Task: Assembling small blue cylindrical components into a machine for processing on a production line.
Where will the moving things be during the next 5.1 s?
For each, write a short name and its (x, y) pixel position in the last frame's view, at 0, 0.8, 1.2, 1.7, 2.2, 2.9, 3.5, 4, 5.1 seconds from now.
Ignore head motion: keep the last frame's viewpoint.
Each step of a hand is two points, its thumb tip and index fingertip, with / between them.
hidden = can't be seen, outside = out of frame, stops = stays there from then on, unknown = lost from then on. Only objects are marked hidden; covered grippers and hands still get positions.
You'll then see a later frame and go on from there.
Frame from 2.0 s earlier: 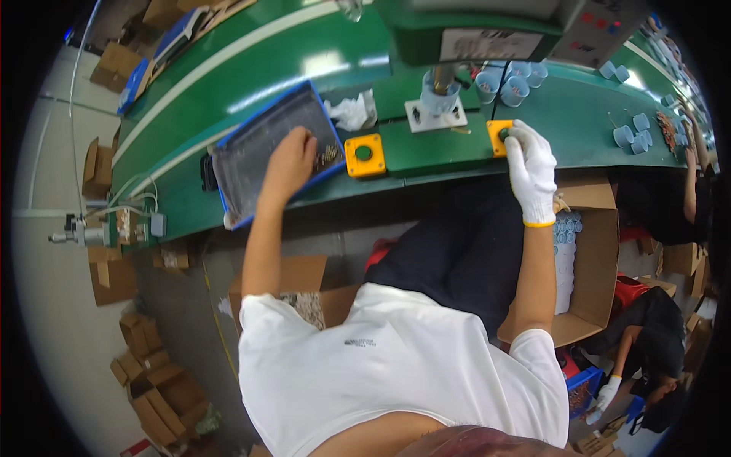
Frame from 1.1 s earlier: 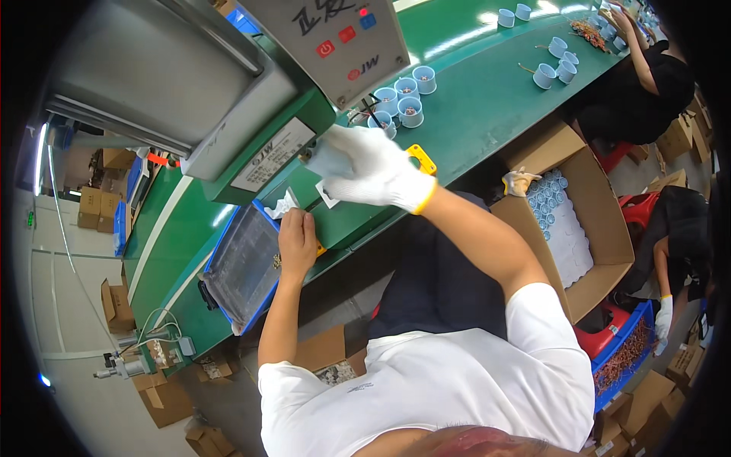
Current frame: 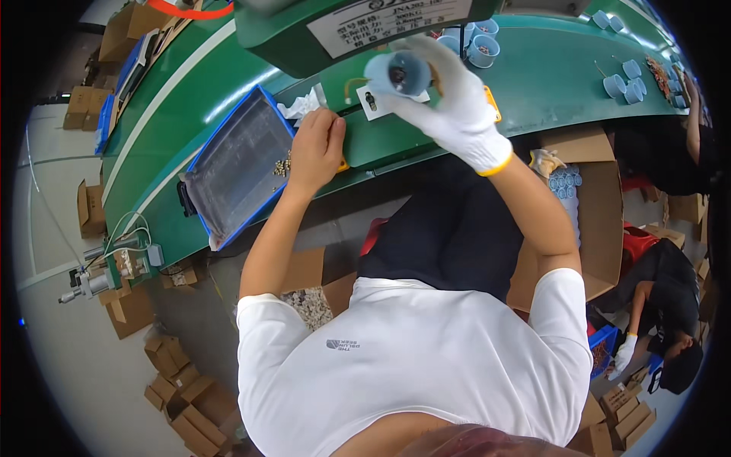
left hand: (342, 121)/(337, 125) (333, 136)/(332, 137) (326, 141)/(323, 143) (352, 122)/(344, 123) (347, 122)/(341, 118) (383, 64)/(373, 53) (336, 152)/(329, 152) (336, 160)/(327, 152) (272, 162)/(274, 157)
right hand: (390, 99)/(410, 41) (412, 100)/(422, 59) (457, 90)/(461, 79) (478, 92)/(479, 77) (470, 99)/(473, 83) (471, 99)/(469, 83) (491, 108)/(491, 97) (499, 98)/(495, 90) (511, 87)/(512, 73)

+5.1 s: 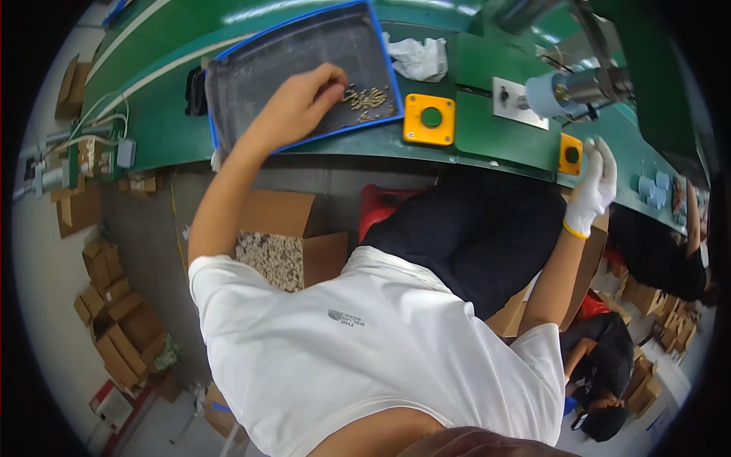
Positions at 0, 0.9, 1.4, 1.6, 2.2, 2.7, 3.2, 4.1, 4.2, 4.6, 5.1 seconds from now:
light blue plastic cup component: hidden hidden (628, 123) (582, 111) (542, 87) (546, 92) stops
left hand: (340, 93)/(342, 88) (459, 117)/(460, 112) (453, 113)/(453, 110) (452, 110)/(452, 107) (445, 113)/(446, 109) (415, 98)/(416, 92) (449, 96)/(445, 93) (529, 67)/(517, 52) (532, 72)/(517, 54) (491, 83)/(487, 66) (390, 88)/(385, 82)
right hand: (593, 149)/(596, 137) (597, 55)/(597, 54) (617, 119)/(618, 113) (562, 121)/(602, 92) (520, 95)/(551, 72) (575, 139)/(578, 132) (577, 139)/(573, 127) unknown

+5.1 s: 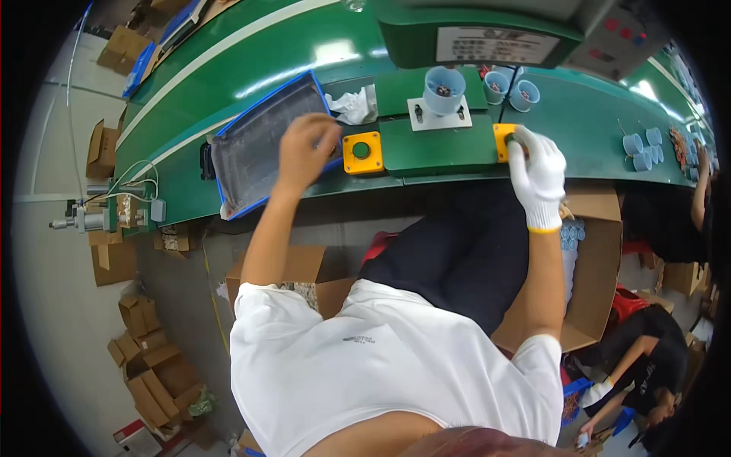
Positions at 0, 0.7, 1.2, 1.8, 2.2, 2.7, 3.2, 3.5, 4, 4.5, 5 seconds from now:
light blue plastic cup component: (443, 90) (443, 90) (443, 90) (443, 90) (443, 90) (443, 90) (443, 80) (536, 87) hidden hidden hidden
light blue plastic cup component: (524, 96) (524, 96) (524, 96) (524, 96) (524, 96) (524, 96) (524, 96) (524, 96) (524, 96) (463, 98) (448, 86)
left hand: (340, 134)/(336, 130) (306, 150)/(305, 142) (362, 167)/(359, 149) (360, 154)/(359, 148) (289, 172)/(282, 168) (277, 178)/(276, 176) (396, 137)/(395, 129) (402, 142)/(403, 134) stops
right hand: (516, 140)/(518, 132) (522, 147)/(525, 135) (507, 144)/(512, 142) (506, 154)/(513, 136) (507, 156)/(514, 136) (511, 154)/(516, 138) (423, 95)/(444, 64) (518, 78)/(532, 71) (533, 62)/(538, 56) (451, 112)/(481, 71) (427, 104)/(456, 62)

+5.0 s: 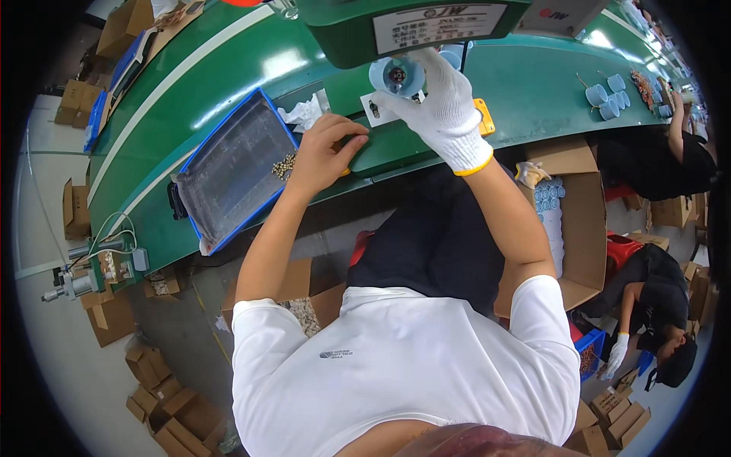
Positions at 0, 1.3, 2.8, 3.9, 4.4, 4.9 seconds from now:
left hand: (364, 139)/(363, 133) (367, 137)/(367, 129) (335, 158)/(332, 153) (322, 159)/(318, 157) (379, 71)/(371, 64) (384, 74)/(370, 68)
right hand: (379, 99)/(400, 51) (388, 92)/(412, 48) (476, 120)/(478, 115) (462, 127)/(468, 119) (463, 125)/(471, 110) (463, 125)/(472, 111)

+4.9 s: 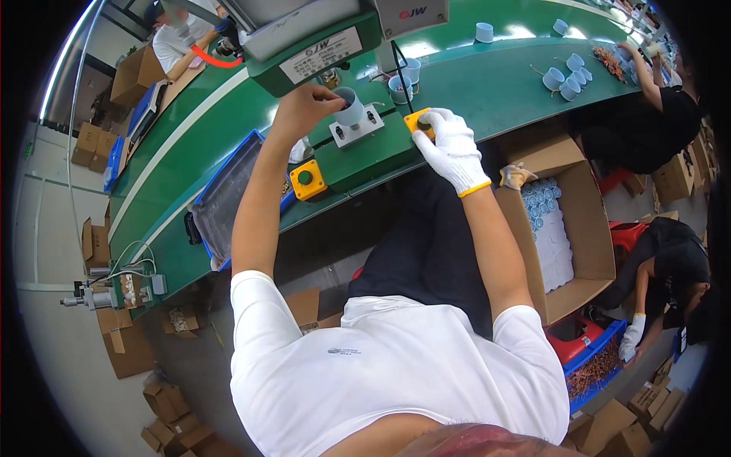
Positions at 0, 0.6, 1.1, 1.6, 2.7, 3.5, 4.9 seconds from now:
left hand: (343, 103)/(335, 101) (306, 187)/(299, 178) (310, 180)/(304, 176) (308, 178)/(305, 172) (278, 190)/(274, 179) (285, 194)/(283, 193) (257, 187)/(257, 189)
right hand: (419, 133)/(426, 120) (419, 135)/(424, 122) (410, 135)/(427, 123) (411, 123)/(424, 121) (403, 108)/(413, 105) (418, 116)/(423, 109) (420, 68)/(426, 62)

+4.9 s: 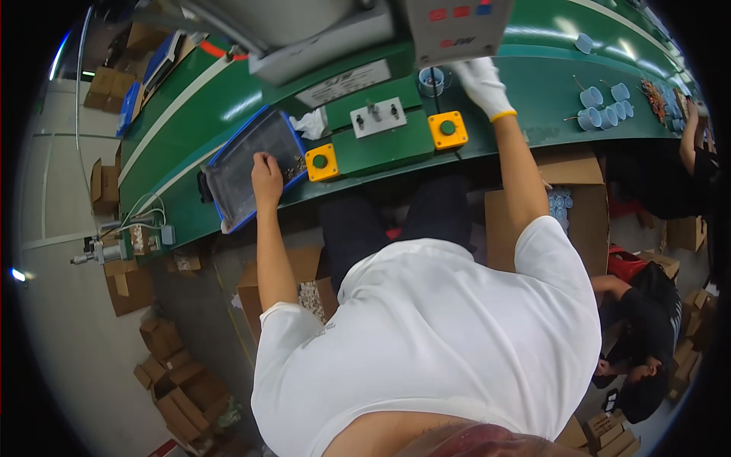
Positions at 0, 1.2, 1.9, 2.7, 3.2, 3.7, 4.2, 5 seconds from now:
left hand: (270, 157)/(269, 159) (322, 174)/(321, 169) (326, 170)/(325, 164) (336, 140)/(335, 136) (337, 139)/(333, 133) (358, 83)/(351, 64) (382, 98)/(376, 72) (331, 165)/(325, 165)
right hand: (452, 62)/(459, 56) (359, 125)/(377, 95) (443, 133)/(446, 126) (444, 131)/(449, 113) (452, 130)/(454, 117) (450, 127)/(453, 114) (452, 128)/(454, 115) (448, 125)/(450, 122)

